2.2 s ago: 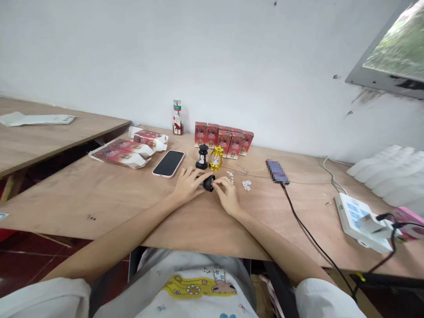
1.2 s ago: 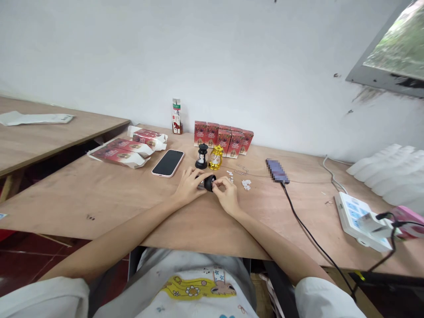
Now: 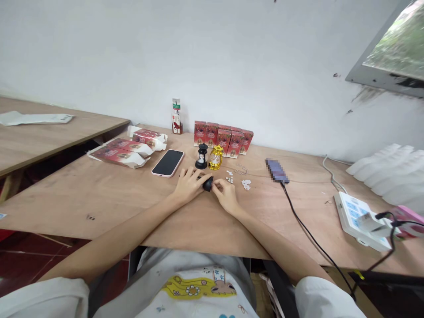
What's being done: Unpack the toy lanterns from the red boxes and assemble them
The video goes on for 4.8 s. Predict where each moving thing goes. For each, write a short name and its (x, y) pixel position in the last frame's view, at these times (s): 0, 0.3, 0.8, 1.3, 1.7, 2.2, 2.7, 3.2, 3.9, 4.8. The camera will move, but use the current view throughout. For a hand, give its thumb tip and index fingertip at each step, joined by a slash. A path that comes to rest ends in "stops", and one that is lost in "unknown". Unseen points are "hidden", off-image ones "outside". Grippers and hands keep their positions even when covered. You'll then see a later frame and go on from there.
black toy lantern: (205, 183) (205, 183) (204, 182) (199, 180) (198, 175) (199, 170) (200, 173) (195, 172) (200, 169) (188, 154)
left hand: (205, 183)/(211, 175) (206, 186)/(211, 175) (204, 184)/(210, 173) (203, 179)/(211, 175) (202, 178)/(212, 176) (194, 176)/(204, 163) (197, 178)/(203, 165) (192, 176)/(202, 167) (205, 189)/(212, 186) (198, 174)/(195, 168)
right hand: (213, 185)/(211, 188) (213, 186)/(212, 188) (211, 185)/(210, 184) (211, 190)/(208, 185) (213, 188)/(211, 184) (229, 177)/(228, 172) (243, 173)/(240, 169) (243, 173)/(239, 169) (226, 181)/(223, 176) (234, 168)/(231, 160)

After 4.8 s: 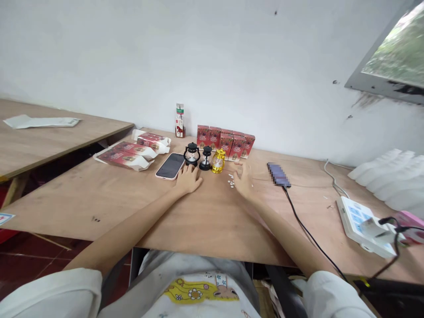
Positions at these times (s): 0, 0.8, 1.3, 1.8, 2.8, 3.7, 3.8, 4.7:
red lantern box: hidden (247, 139) (233, 166) (229, 171) (223, 181) (216, 175) (216, 175) (196, 160)
left hand: (201, 177)/(198, 171) (217, 179)/(220, 171) (208, 191)/(211, 173) (212, 191)/(228, 185) (211, 190)/(226, 188) (204, 183)/(218, 182) (204, 184)/(218, 183) (189, 167)/(195, 152)
right hand: (237, 172)/(234, 164) (235, 149)/(241, 139) (250, 169)/(251, 163) unknown

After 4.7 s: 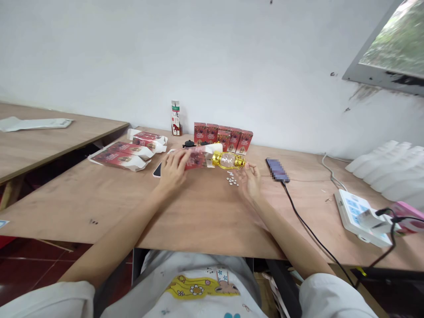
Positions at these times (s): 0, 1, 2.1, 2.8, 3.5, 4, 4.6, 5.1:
red lantern box: (193, 158) (195, 162) (192, 163) (187, 159) (86, 186) (112, 165) (128, 163) (128, 163)
gold toy lantern: (229, 161) (226, 175) (225, 177) (225, 177) (224, 180) (223, 178) (220, 179) (209, 177)
left hand: (186, 166)/(191, 150) (194, 164)/(197, 163) (194, 166)/(197, 161) (190, 163)/(187, 163) (99, 193)/(90, 194) (116, 162)/(111, 160) (200, 190)/(196, 179) (211, 187)/(202, 177)
right hand: (246, 165)/(247, 167) (217, 188)/(214, 183) (211, 193)/(208, 176) (213, 198)/(210, 185) (221, 190)/(222, 178) (220, 187)/(230, 166) (213, 185)/(221, 175) (223, 177)/(227, 174)

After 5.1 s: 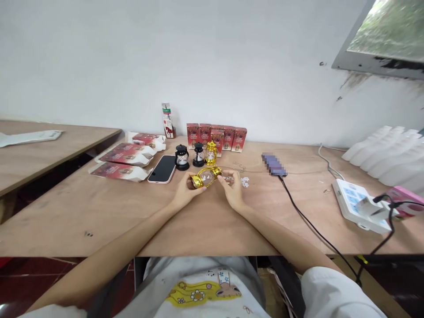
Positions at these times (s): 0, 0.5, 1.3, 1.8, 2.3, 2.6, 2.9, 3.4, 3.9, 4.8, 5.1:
gold toy lantern: (205, 178) (204, 178) (207, 180) (202, 179) (199, 178) (199, 177) (193, 177) (198, 186) (198, 185) (201, 178) (203, 179)
left hand: (207, 188)/(198, 179) (202, 181)/(195, 178) (201, 181)/(196, 179) (202, 182)/(194, 179) (201, 180)/(192, 175) (201, 180)/(192, 175) (200, 180)/(191, 172) (205, 189)/(203, 179) (202, 188)/(202, 178) (206, 181)/(210, 173) (208, 182)/(211, 175)
right hand: (219, 177)/(223, 173) (222, 175)/(221, 178) (225, 173)/(225, 177) (223, 173)/(224, 178) (250, 164)/(248, 167) (250, 165)/(247, 168) (252, 163)/(254, 160) (203, 194)/(204, 190) (205, 190)/(205, 187) (212, 183)/(212, 182) (212, 185)/(213, 184)

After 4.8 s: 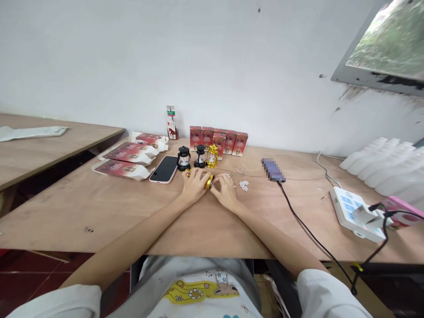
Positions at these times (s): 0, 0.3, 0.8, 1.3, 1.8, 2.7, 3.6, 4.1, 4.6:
left hand: (206, 183)/(210, 175) (208, 184)/(212, 177) (209, 184)/(212, 177) (206, 182)/(207, 173) (203, 178)/(201, 169) (207, 184)/(208, 177) stops
right hand: (212, 185)/(212, 184) (212, 187)/(213, 186) (214, 187)/(214, 186) (215, 187)/(215, 188) (230, 171)/(230, 173) (216, 186)/(209, 182) (212, 183)/(211, 183) (239, 171)/(236, 173) (244, 177)/(237, 177)

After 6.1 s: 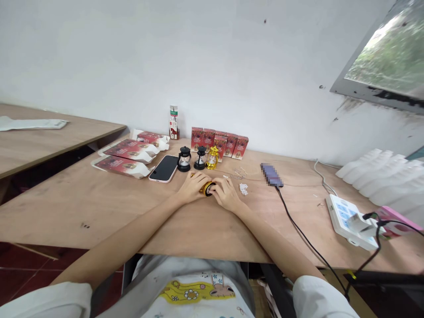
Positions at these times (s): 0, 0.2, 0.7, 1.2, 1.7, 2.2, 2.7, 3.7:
gold toy lantern: (203, 185) (203, 185) (198, 176) (204, 175) (207, 178) (188, 166) (189, 169) (206, 171)
left hand: (211, 192)/(211, 183) (210, 190)/(211, 181) (204, 181)/(203, 172) (208, 183)/(215, 181) (209, 186)/(218, 188) (193, 172)/(203, 169) (198, 177)/(205, 178) (202, 181)/(208, 177)
right hand: (212, 190)/(211, 190) (213, 189)/(211, 190) (217, 186)/(215, 184) (215, 188)/(210, 185) (212, 187)/(210, 184) (206, 196)/(204, 197) (209, 194)/(210, 194) (205, 196)/(202, 187)

